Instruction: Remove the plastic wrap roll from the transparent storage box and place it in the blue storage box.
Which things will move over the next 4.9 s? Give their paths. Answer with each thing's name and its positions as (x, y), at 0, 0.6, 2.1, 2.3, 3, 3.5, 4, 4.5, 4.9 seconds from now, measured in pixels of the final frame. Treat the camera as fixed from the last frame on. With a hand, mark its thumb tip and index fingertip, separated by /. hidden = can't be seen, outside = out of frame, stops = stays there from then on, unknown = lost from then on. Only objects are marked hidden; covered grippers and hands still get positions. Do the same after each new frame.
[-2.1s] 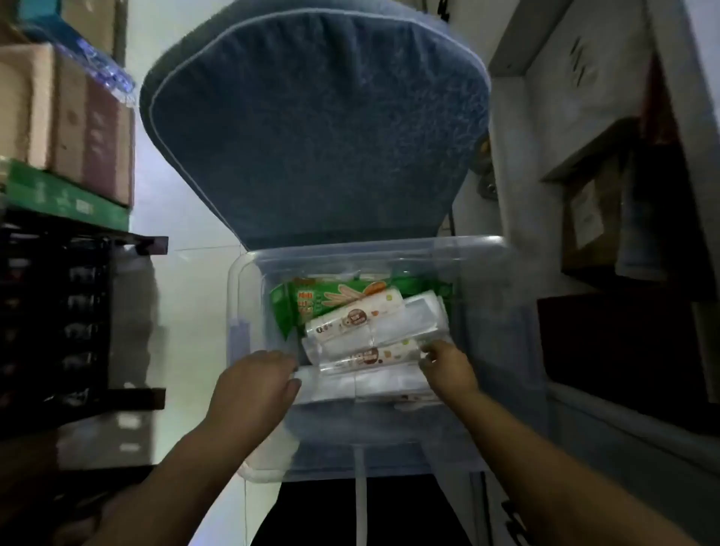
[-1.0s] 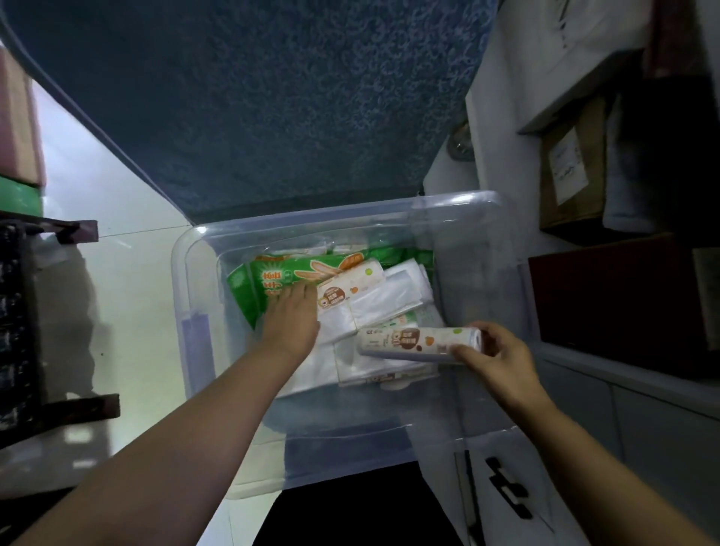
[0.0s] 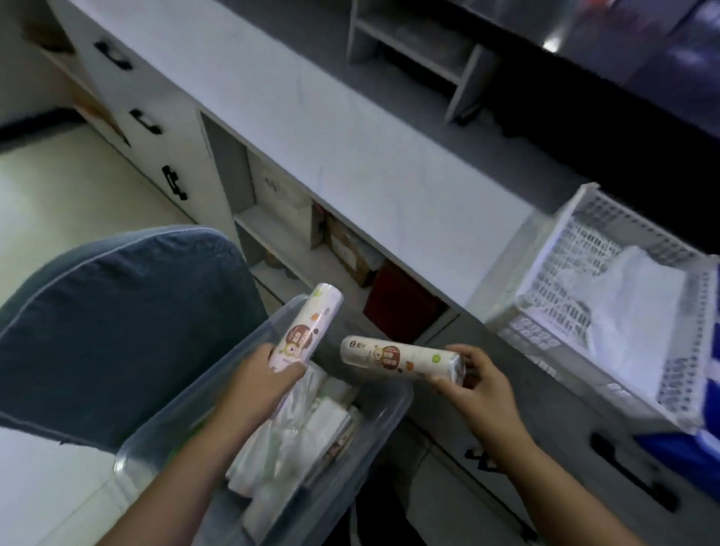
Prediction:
white roll with cartoon label: (402, 359) outside outside outside outside stops
white roll with cartoon label: (305, 330) (636, 335) outside outside outside outside outside stops
left hand: (303, 363)/(288, 358) (602, 387)/(597, 340) outside outside/(709, 324) outside outside outside outside outside
right hand: (432, 383)/(440, 356) outside outside/(709, 413) outside/(711, 423) outside outside outside outside outside

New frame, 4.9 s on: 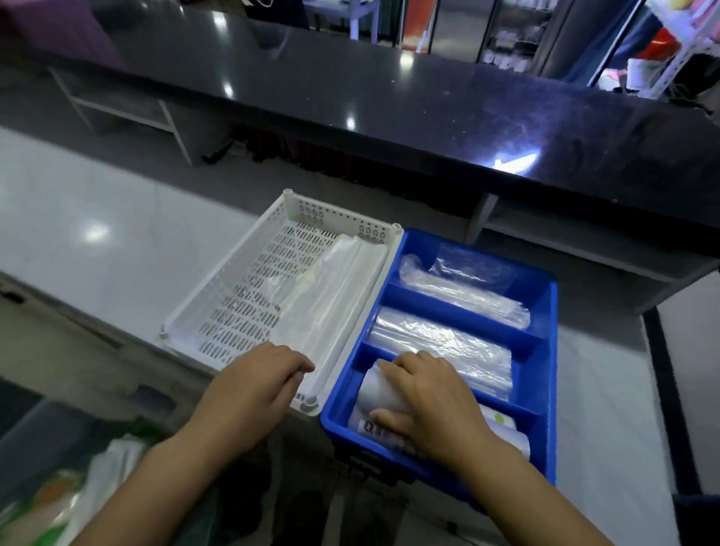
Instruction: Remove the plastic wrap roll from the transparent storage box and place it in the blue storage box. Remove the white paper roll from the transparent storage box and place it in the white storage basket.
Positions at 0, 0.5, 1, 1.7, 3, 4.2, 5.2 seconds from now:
clear plastic wrap roll: (441, 417) (450, 395) stops
thick banded white bag bundle: hidden hidden hidden (6, 535) (6, 535) outside outside
shiny clear bag bundle: hidden hidden (111, 502) (111, 502) (81, 513) (90, 495) (90, 495)
left hand: (300, 369)/(315, 363) (62, 449)/(82, 439) outside outside outside outside outside
right hand: (371, 412)/(374, 365) (211, 415)/(214, 406) outside (36, 533)/(42, 533) (72, 495)/(70, 487) outside/(73, 538) outside

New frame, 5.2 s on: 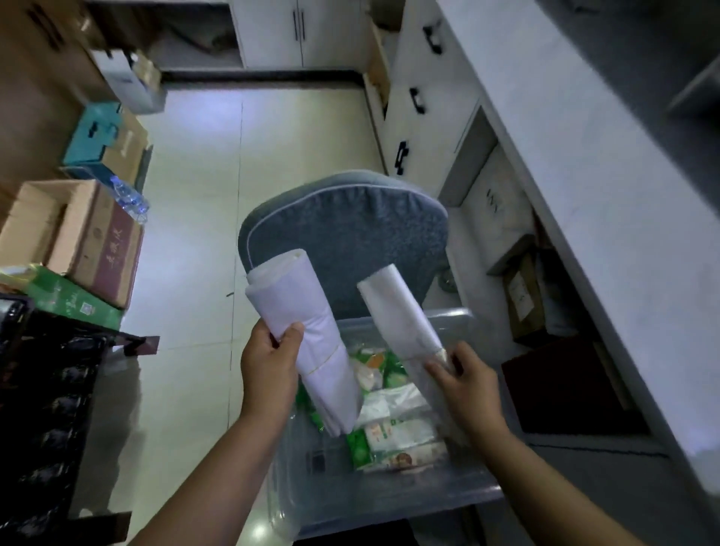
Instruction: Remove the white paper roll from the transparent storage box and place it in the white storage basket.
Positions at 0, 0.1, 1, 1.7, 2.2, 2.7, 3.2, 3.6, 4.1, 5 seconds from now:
thick banded white bag bundle: (308, 343) (326, 340) outside outside outside outside outside stops
flat banded white bag bundle: (414, 343) (420, 327) outside outside outside outside outside outside outside outside
left hand: (296, 322)/(295, 314) (312, 308)/(311, 297) outside outside outside outside outside outside outside outside
right hand: (428, 364)/(449, 378) (435, 343)/(448, 352) outside outside outside outside outside outside outside outside

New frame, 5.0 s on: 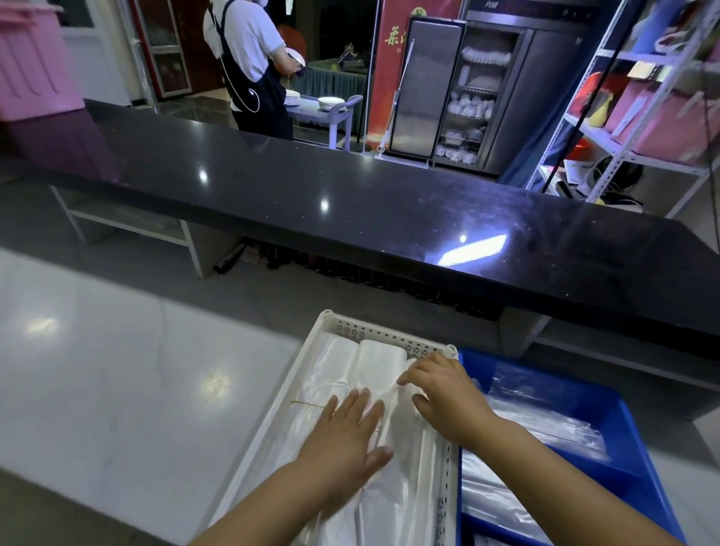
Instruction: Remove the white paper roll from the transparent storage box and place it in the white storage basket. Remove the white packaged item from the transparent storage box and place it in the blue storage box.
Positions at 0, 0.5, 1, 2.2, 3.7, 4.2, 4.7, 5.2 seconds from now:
flat banded white bag bundle: (366, 433) (359, 447) (363, 442) stops
loose stack of white bags: (419, 462) (411, 474) (414, 488) stops
left hand: (389, 443)/(382, 394) (369, 456)/(377, 407) (325, 433)/(330, 412) outside outside outside outside outside
right hand: (410, 389)/(392, 374) (410, 396)/(395, 388) (375, 424)/(353, 419) outside outside outside outside outside

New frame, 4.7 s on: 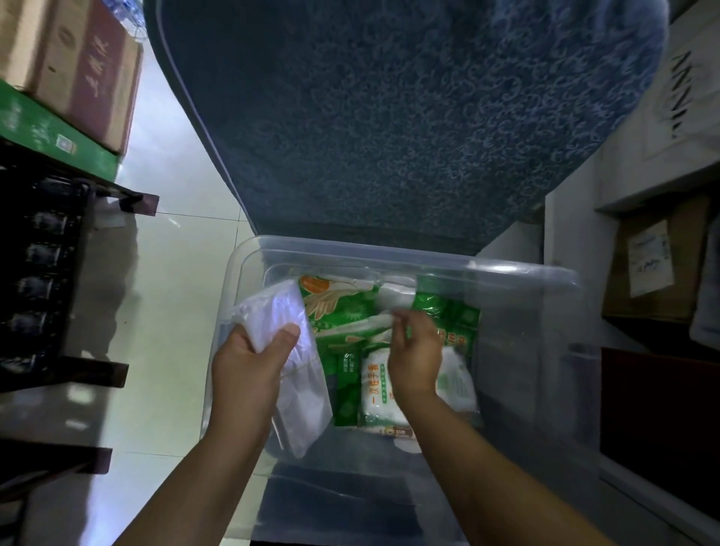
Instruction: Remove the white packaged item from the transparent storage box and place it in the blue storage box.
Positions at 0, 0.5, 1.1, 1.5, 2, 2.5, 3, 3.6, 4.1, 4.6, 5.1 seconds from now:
shiny clear bag bundle: (287, 366) (295, 373) (301, 407) (328, 506) (328, 521) outside hidden hidden hidden hidden hidden
small white bag bundle: (396, 293) (394, 296) (482, 331) (523, 404) (538, 431) (629, 540) hidden hidden hidden hidden hidden
green glove package: (351, 331) (350, 330) (448, 350) (490, 418) (446, 391) (388, 380) stops
left hand: (291, 324)/(286, 321) (305, 341)/(295, 330) (327, 341)/(317, 322) (373, 379)/(360, 361) (373, 414)/(371, 376) (458, 297)/(476, 339) unknown
right hand: (397, 319)/(391, 311) (379, 308)/(389, 303) (507, 360)/(510, 355) (603, 453)/(597, 440) (586, 447)/(584, 449) outside unknown

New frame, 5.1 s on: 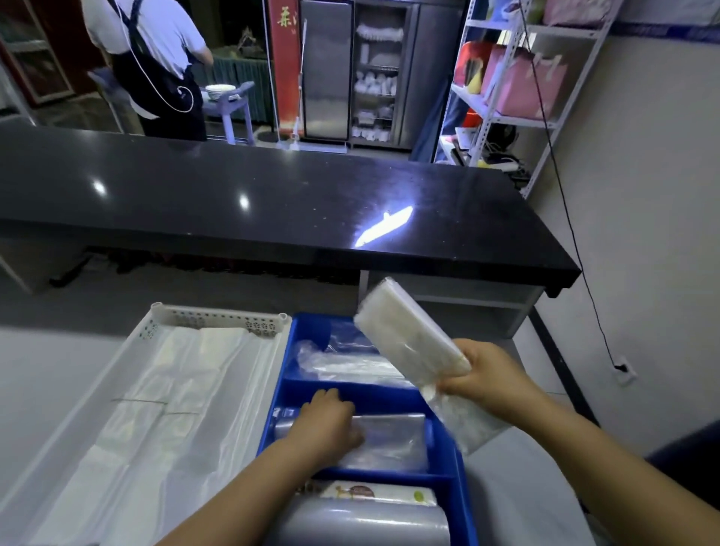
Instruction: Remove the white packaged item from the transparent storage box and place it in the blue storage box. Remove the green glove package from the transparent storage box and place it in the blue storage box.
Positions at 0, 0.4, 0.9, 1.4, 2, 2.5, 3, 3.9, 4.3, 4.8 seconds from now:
shiny clear bag bundle: (430, 362) (344, 402) (345, 420) (355, 404) (360, 405) (357, 420) (357, 420) hidden hidden hidden
small white bag bundle: (434, 359) (344, 394) (345, 413) (356, 403) (361, 404) hidden hidden hidden hidden hidden
loose stack of clear bags: (362, 439) (351, 457) (352, 455) (356, 441) (359, 438) (363, 445) (363, 445) hidden hidden hidden
left hand: (358, 427)/(346, 416) (350, 456)/(346, 445) (343, 449)/(348, 447) (328, 419)/(344, 381) (316, 414)/(333, 393) (282, 473)/(290, 453) outside unknown
right hand: (434, 389)/(430, 364) (381, 401)/(374, 391) (377, 427)/(370, 414) (367, 419)/(368, 397) (385, 411)/(380, 395) (413, 420)/(400, 419) (174, 530)/(183, 516) outside outside outside

